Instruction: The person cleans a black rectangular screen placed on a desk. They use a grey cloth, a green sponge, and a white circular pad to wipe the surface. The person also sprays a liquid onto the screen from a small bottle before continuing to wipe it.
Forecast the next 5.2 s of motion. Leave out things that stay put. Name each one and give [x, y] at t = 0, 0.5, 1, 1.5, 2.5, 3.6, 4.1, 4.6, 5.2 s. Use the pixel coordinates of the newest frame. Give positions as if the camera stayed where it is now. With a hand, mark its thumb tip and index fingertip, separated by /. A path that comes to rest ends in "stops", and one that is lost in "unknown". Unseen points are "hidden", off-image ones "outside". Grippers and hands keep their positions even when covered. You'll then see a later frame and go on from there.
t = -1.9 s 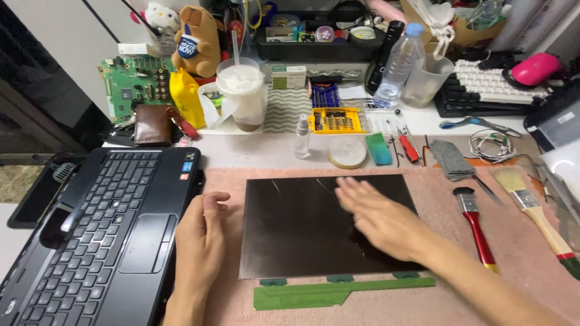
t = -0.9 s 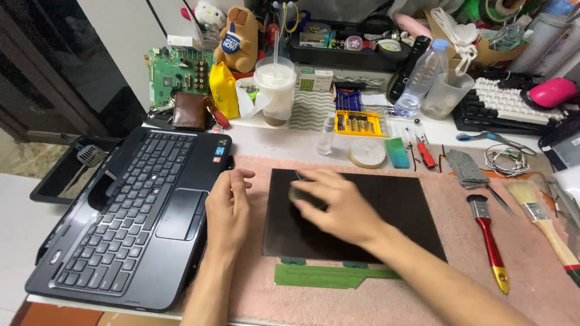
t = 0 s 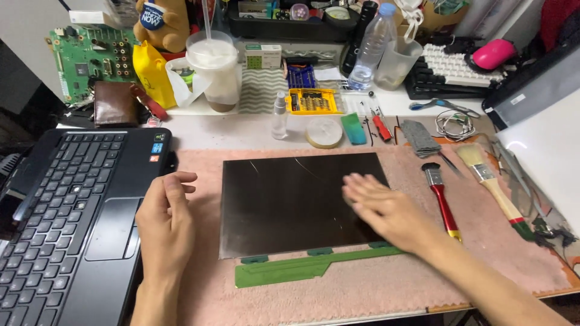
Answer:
round olive-green sponge pad: [352, 195] [329, 205] hidden hidden [222, 250] [270, 233] [374, 225] [402, 224] [391, 197]
left hand: [171, 180]/[194, 181] [173, 182]/[196, 182] [192, 184]/[197, 184] [184, 188]/[190, 186] [185, 184]/[194, 185] [182, 183]/[194, 185] [181, 187]/[194, 189] [183, 189]/[196, 192] [187, 190]/[199, 192]
right hand: [353, 203]/[341, 186] [332, 216]/[313, 193] [238, 242]/[223, 233] [386, 232]/[370, 220] [231, 257]/[214, 254] [278, 254]/[263, 249] [386, 256]/[363, 232] [412, 248]/[393, 229] [408, 176]/[389, 186]

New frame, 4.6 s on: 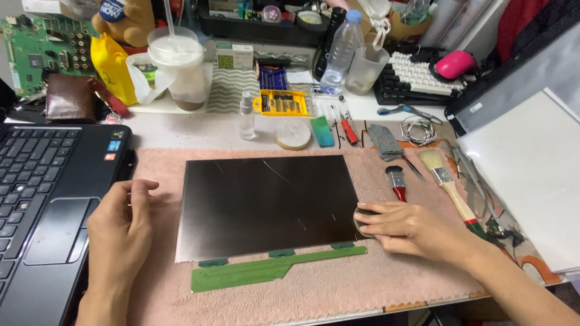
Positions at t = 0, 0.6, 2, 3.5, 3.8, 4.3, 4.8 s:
round olive-green sponge pad: [366, 223] [355, 196] [196, 178] hidden [234, 195] [222, 171] [253, 180]
left hand: [140, 186]/[156, 190] [144, 187]/[158, 190] [161, 185]/[161, 185] [150, 179]/[158, 180] [158, 181]/[167, 183] [189, 201]/[179, 188] [190, 204]/[182, 188]
right hand: [375, 247]/[357, 228] [371, 175]/[354, 186] [225, 181]/[187, 174] [232, 225]/[189, 232] [262, 193]/[224, 194] [245, 171]/[211, 167] [274, 192]/[235, 182]

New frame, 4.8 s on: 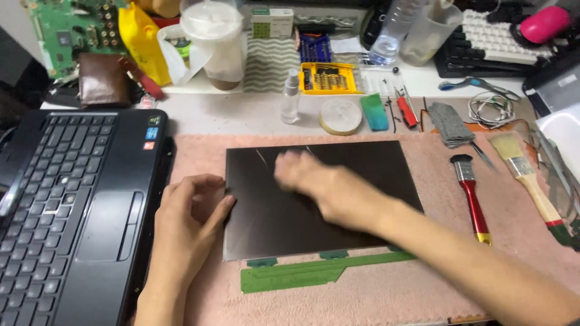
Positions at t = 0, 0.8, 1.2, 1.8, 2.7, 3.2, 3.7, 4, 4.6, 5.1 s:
round olive-green sponge pad: [298, 175] [350, 190] hidden hidden [362, 167] [367, 195] [453, 194] [372, 209] [250, 118] [242, 111]
left hand: [230, 201]/[221, 183] [232, 200]/[223, 183] [373, 293]/[355, 273] [396, 300]/[375, 251] [410, 313]/[365, 249] [413, 317]/[372, 259] [415, 301]/[379, 257] [367, 225]/[358, 203] [246, 111]/[242, 98] [236, 142]/[228, 116]
right hand: [319, 187]/[277, 176] [384, 199]/[339, 184] [398, 203]/[352, 196] [361, 171]/[325, 153] [392, 182]/[348, 158] [405, 219]/[349, 203] [502, 216]/[445, 190] [386, 193]/[352, 188] [386, 154]/[367, 141] [461, 125]/[465, 113]

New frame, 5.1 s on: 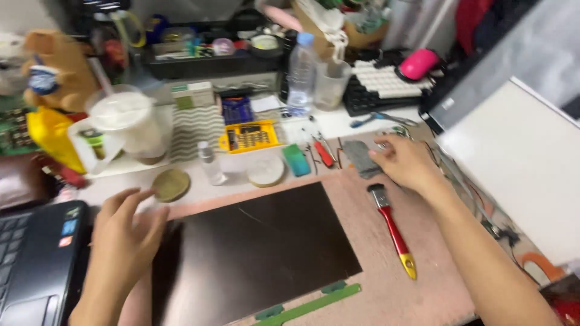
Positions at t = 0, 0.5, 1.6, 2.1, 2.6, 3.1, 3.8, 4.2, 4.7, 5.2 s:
grey cloth: [362, 158] [356, 148] [178, 218] [185, 245] [182, 251] [188, 288] [191, 238] [205, 301] [190, 291] [176, 228]
left hand: [165, 214]/[154, 190] [196, 260]/[186, 240] [116, 271]/[98, 249] [112, 268]/[112, 250] [114, 270]/[124, 252] [96, 271]/[109, 253] [111, 267]/[117, 249] [123, 264]/[127, 246] [115, 266]/[125, 248] [110, 268]/[117, 250]
right hand: [371, 154]/[375, 142] [361, 150]/[362, 123] [184, 217]/[163, 218] [196, 245]/[160, 251] [194, 251]/[158, 255] [203, 280]/[161, 291] [209, 241]/[176, 241] [225, 294]/[183, 300] [211, 290]/[171, 294] [196, 227]/[168, 224]

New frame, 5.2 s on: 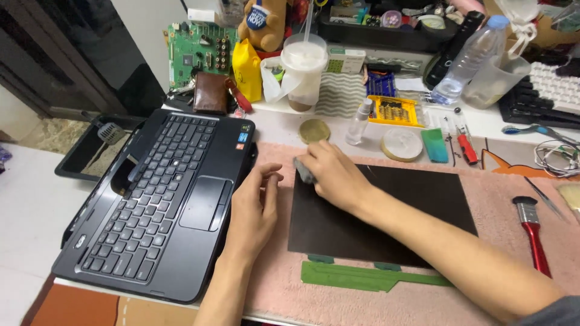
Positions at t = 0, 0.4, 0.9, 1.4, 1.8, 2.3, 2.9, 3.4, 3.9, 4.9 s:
grey cloth: [305, 171] [308, 269] [321, 178] [329, 237] [345, 187] [364, 184] [376, 272] [379, 180] [408, 235] [419, 177]
left hand: [272, 177]/[280, 166] [272, 173]/[281, 164] [272, 178]/[279, 168] [293, 196]/[283, 172] [265, 184]/[277, 173] [293, 186]/[290, 172] [290, 185]/[292, 182] [408, 303]/[402, 304] [439, 323]/[436, 293] outside/[429, 284]
right hand: [323, 176]/[303, 165] [321, 261]/[299, 261] [344, 187]/[317, 172] [355, 244]/[312, 226] [366, 198]/[335, 177] [383, 195]/[352, 177] [375, 275]/[357, 254] [397, 189]/[369, 170] [430, 236]/[388, 225] [437, 186]/[407, 165]

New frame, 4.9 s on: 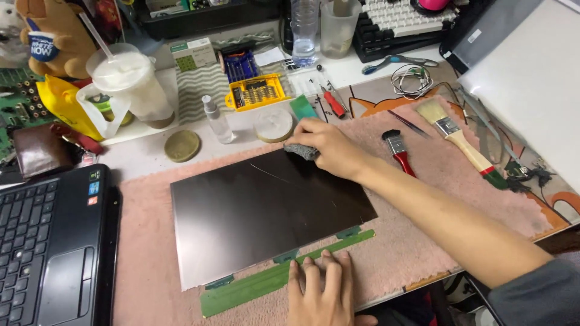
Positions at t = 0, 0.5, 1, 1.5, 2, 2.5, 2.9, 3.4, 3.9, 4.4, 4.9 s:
grey cloth: [303, 151] [347, 244] [322, 160] [338, 159] [384, 248] [326, 184] [208, 253] [175, 284] [223, 251] [363, 204] [290, 233]
left hand: [387, 314]/[338, 252] [389, 296]/[336, 251] [379, 297]/[337, 248] [382, 298]/[336, 248] [378, 301]/[337, 250] [288, 288]/[292, 275] [174, 301]/[166, 310] [146, 316]/outside [147, 311]/outside [155, 296]/[152, 309] [84, 258]/[111, 233]
right hand: [323, 153]/[286, 145] [358, 231]/[321, 242] [338, 157]/[301, 153] [346, 153]/[314, 153] [416, 252]/[357, 231] [319, 187]/[315, 175] [226, 236]/[195, 253] [188, 284]/[168, 294] [245, 250]/[220, 263] [387, 209]/[361, 211] [310, 228]/[286, 241]

